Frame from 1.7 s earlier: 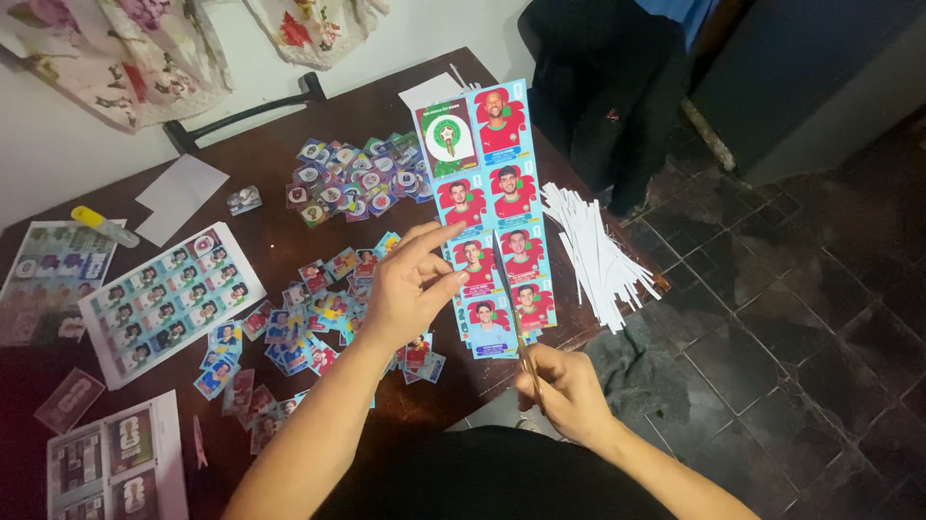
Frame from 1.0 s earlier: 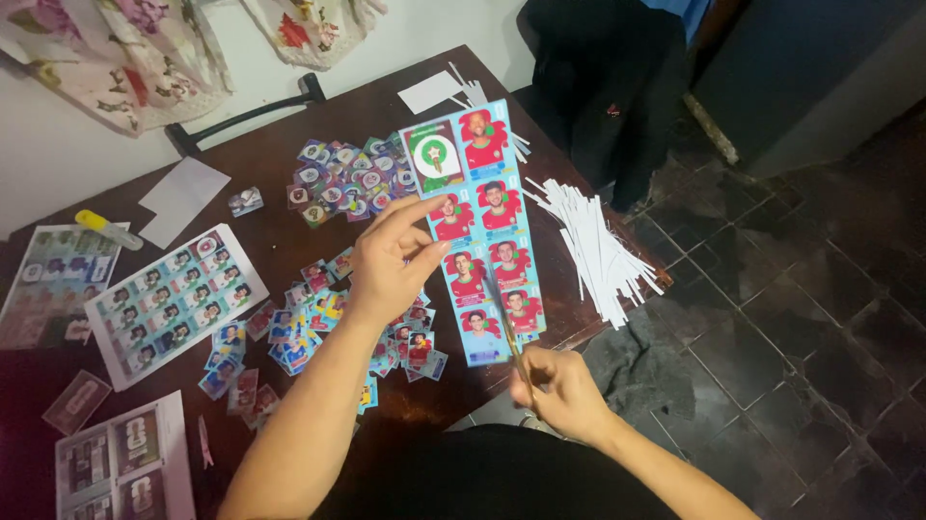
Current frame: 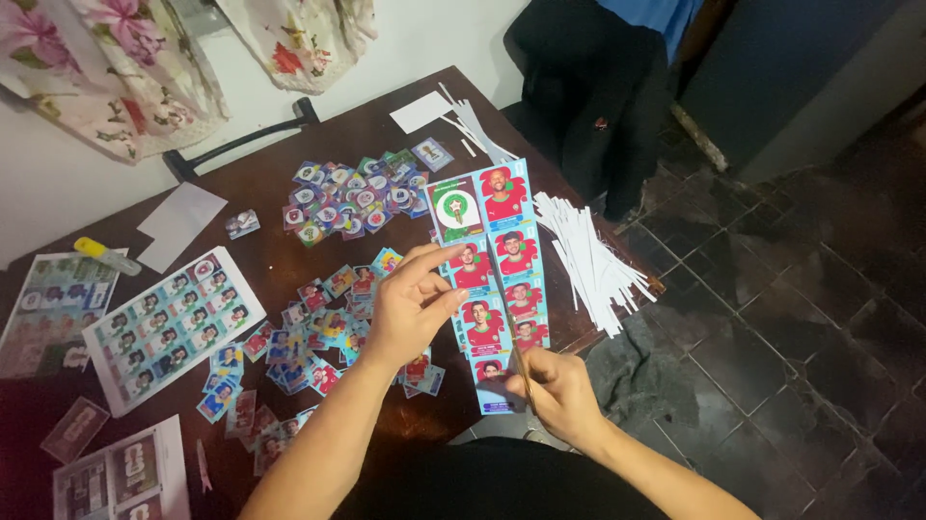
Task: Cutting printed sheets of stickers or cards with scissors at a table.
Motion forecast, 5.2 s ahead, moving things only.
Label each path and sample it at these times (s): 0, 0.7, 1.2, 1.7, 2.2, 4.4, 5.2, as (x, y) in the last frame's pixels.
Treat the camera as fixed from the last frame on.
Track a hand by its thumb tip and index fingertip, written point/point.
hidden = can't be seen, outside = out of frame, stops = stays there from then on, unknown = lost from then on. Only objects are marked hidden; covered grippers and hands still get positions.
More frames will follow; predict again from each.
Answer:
gold-handled scissors: (514, 339) (511, 333) (509, 314) (508, 313) (505, 317) hidden (620, 357)
sticker sheet of red-shirted players: (492, 282) (490, 294) (492, 307) (492, 307) (488, 323) (493, 361) (493, 361)
sticker sheet of white-shirted players: (174, 328) (174, 328) (174, 328) (174, 328) (174, 328) (174, 328) (145, 260)
left hand: (461, 294)/(460, 251) (462, 272)/(460, 230) (473, 285)/(473, 244) (473, 286)/(474, 245) (473, 305)/(451, 251) (201, 391)/(195, 364) (123, 318)/(123, 321)
right hand: (504, 382)/(522, 387) (509, 382)/(519, 376) (502, 353)/(510, 361) (499, 356)/(506, 357) (496, 345)/(495, 356) unknown

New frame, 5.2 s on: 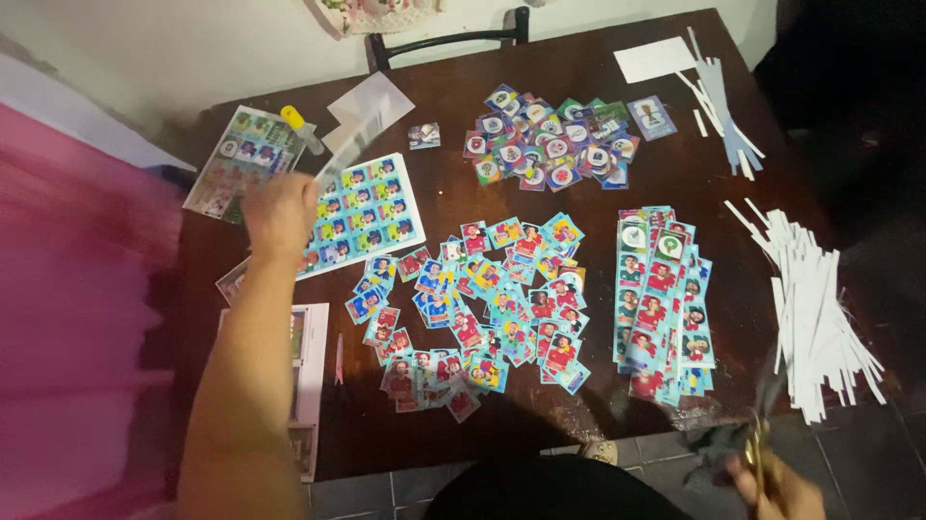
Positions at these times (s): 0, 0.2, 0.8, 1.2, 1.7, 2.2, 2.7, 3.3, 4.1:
gold-handled scissors: (758, 433) (725, 315) (904, 282) outside outside outside outside (812, 441) (821, 443)
sticker sheet of white-shirted players: (354, 142) (512, 93) (735, 270) (735, 231) (766, 213) (724, 285) (725, 276) (700, 256) (712, 266)
left hand: (318, 188)/(315, 189) (490, 216)/(489, 214) (645, 307)/(643, 274) (649, 299)/(661, 263) (701, 316)/(687, 271) (625, 298)/(631, 263) (634, 288)/(637, 253) (615, 278)/(618, 242) (619, 285)/(623, 251)
right hand: (738, 472)/(742, 457) (683, 346)/(682, 327) (793, 310)/(803, 285) (883, 341)/(862, 333) (886, 365)/(905, 360) outside outside (818, 494)/(784, 485) (832, 508)/(789, 494)

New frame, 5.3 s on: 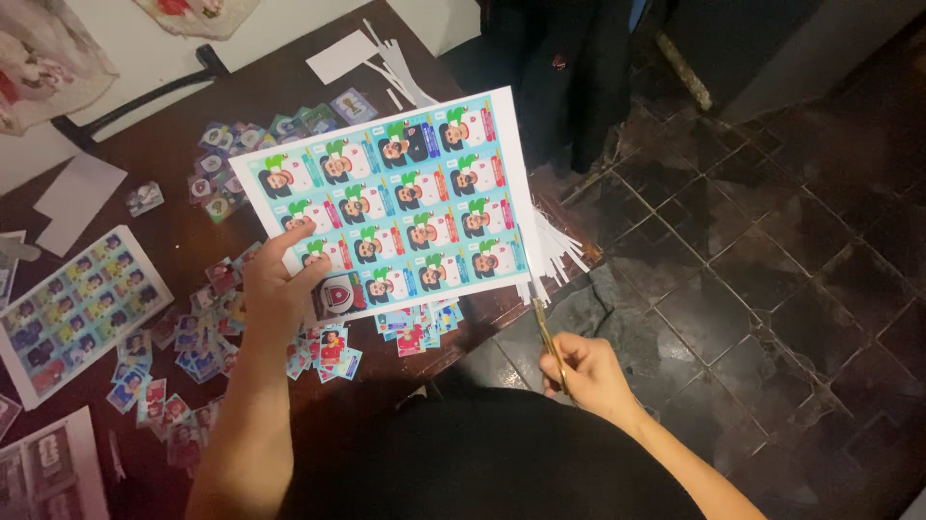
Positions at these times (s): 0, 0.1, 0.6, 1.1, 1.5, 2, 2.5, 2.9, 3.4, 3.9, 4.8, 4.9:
gold-handled scissors: (540, 311) (539, 309) (537, 298) (542, 307) (539, 306) (537, 284) (534, 275) (532, 273) (526, 264) (512, 250) (580, 133) (589, 121)
sticker sheet of white-shirted players: (388, 205) (390, 205) (413, 238) (410, 240) (407, 239) (418, 256) (421, 266) (418, 264) (423, 277) (411, 265) (441, 176) (446, 164)
left hand: (325, 261)/(313, 228) (324, 261)/(312, 228) (341, 277)/(338, 243) (340, 280)/(334, 247) (340, 278)/(332, 247) (347, 289)/(344, 257) (351, 297)/(348, 268) (351, 294)/(347, 265) (357, 306)/(353, 276) (352, 297)/(348, 268) (309, 244)/(315, 224) (366, 272)/(369, 246)
right hand: (543, 357)/(550, 369) (544, 355)/(553, 369) (550, 342)/(540, 358) (535, 345)/(540, 358) (534, 342)/(536, 356) (532, 325)/(526, 332) (528, 315)/(524, 325) (525, 312)/(522, 321) (518, 301)/(524, 318) (507, 278)/(512, 292) (530, 202)/(538, 192) (536, 192)/(538, 177)

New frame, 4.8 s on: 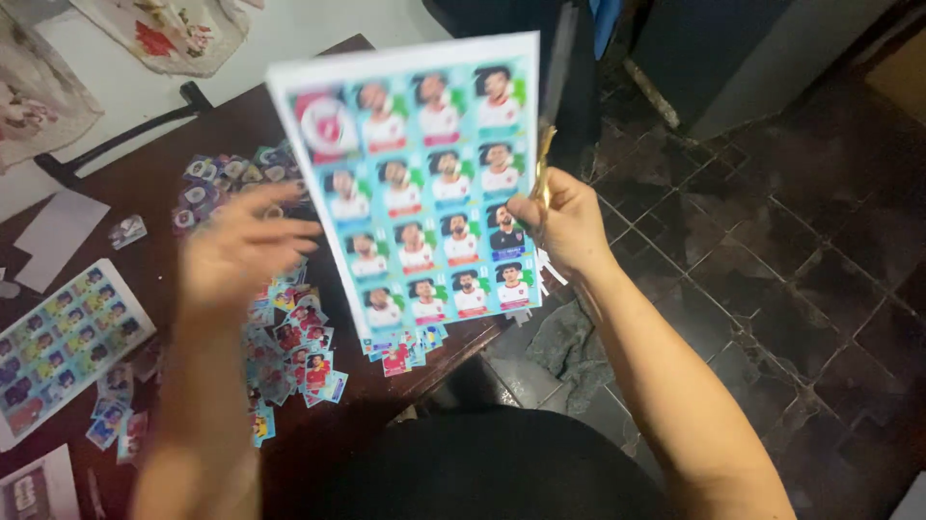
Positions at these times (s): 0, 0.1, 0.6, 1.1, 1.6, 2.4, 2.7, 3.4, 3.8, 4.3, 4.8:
gold-handled scissors: (546, 142) (552, 131) (527, 312) (519, 318) (521, 317) (520, 318) (520, 318) (521, 315) (517, 316) (512, 310) (515, 302)
sticker sheet of white-shirted players: (420, 188) (423, 176) (374, 165) (385, 167) (388, 175) (387, 176) (387, 176) (385, 176) (383, 178) (382, 189) (399, 201)
left hand: (295, 255)/(301, 236) (352, 281)/(353, 256) (351, 267)/(337, 230) (362, 270)/(353, 234) (365, 275)/(356, 239) (364, 277)/(354, 242) (364, 277)/(356, 242) (365, 277)/(355, 242) (364, 278)/(353, 244) (359, 286)/(349, 248) (367, 291)/(360, 253)
right hand: (505, 207)/(511, 198) (508, 198)/(510, 184) (528, 354)/(533, 359) (523, 365)/(523, 368) (524, 364)/(527, 369) (524, 366)/(526, 370) (525, 366)/(526, 369) (520, 368)/(524, 373) (517, 366)/(523, 373) (529, 357)/(525, 367) (529, 353)/(522, 361)

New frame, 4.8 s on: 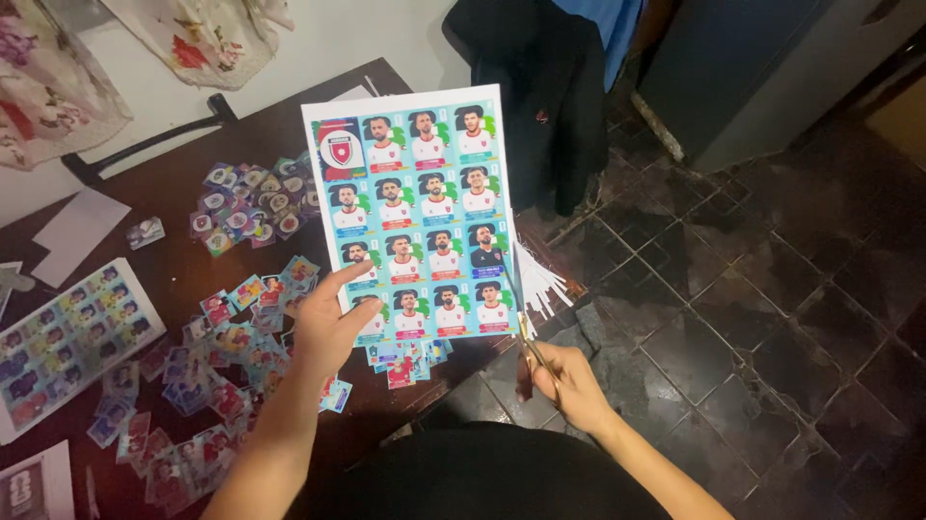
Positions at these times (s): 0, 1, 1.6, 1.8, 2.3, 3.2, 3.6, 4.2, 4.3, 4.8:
gold-handled scissors: (522, 322) (527, 328) (532, 311) (529, 308) (530, 310) (531, 295) (537, 295) (521, 278) (515, 278) (519, 290)
sticker sheet of white-shirted players: (414, 220) (417, 226) (436, 257) (429, 255) (429, 255) (441, 281) (446, 281) (445, 296) (444, 295) (416, 282)
left hand: (379, 305)/(373, 267) (385, 312)/(380, 276) (385, 336)/(383, 300) (382, 338)/(379, 302) (384, 339)/(378, 302) (390, 355)/(389, 320) (395, 352)/(393, 317) (403, 359)/(402, 326) (405, 358)/(403, 326) (387, 351)/(382, 319)
right hand: (536, 373)/(527, 382) (517, 364)/(526, 375) (525, 354)/(511, 342) (523, 352)/(517, 348) (515, 350)/(516, 353) (521, 328)/(531, 341) (521, 327)/(526, 337) (512, 299)/(512, 314) (506, 297)/(508, 314) (514, 322)/(516, 334)

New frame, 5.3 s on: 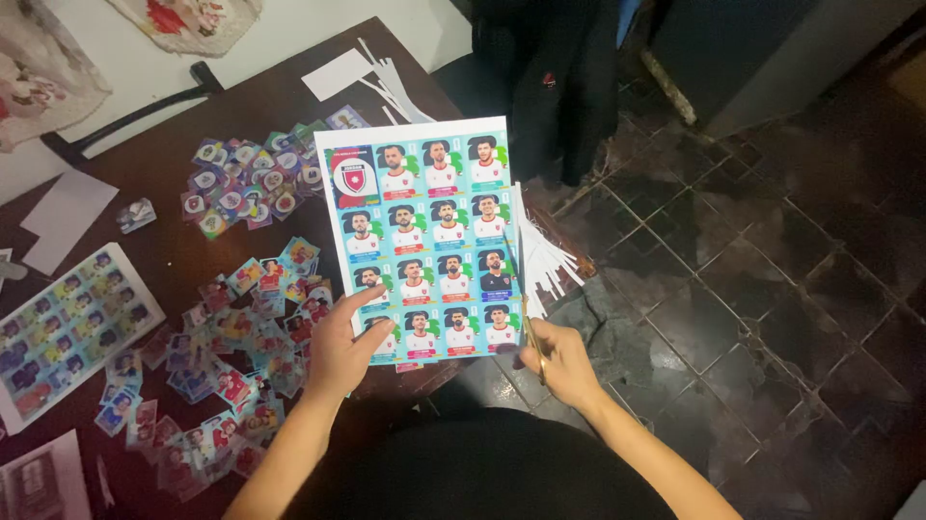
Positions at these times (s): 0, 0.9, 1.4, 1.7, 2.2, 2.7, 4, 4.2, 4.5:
left hand: (391, 325)/(385, 291) (388, 331)/(383, 297) (386, 333)/(380, 296) (384, 332)/(380, 297) (381, 330)/(374, 297) (380, 332)/(374, 300) (381, 337)/(376, 303) (382, 341)/(377, 308) (384, 343)/(379, 311)
right hand: (521, 353)/(515, 344) (520, 361)/(521, 361) (520, 362)/(522, 359) (516, 360)/(519, 361) (513, 356)/(528, 367) (514, 353)/(514, 354) (504, 341)/(506, 343) (508, 340)/(511, 343) (510, 334)/(514, 341)

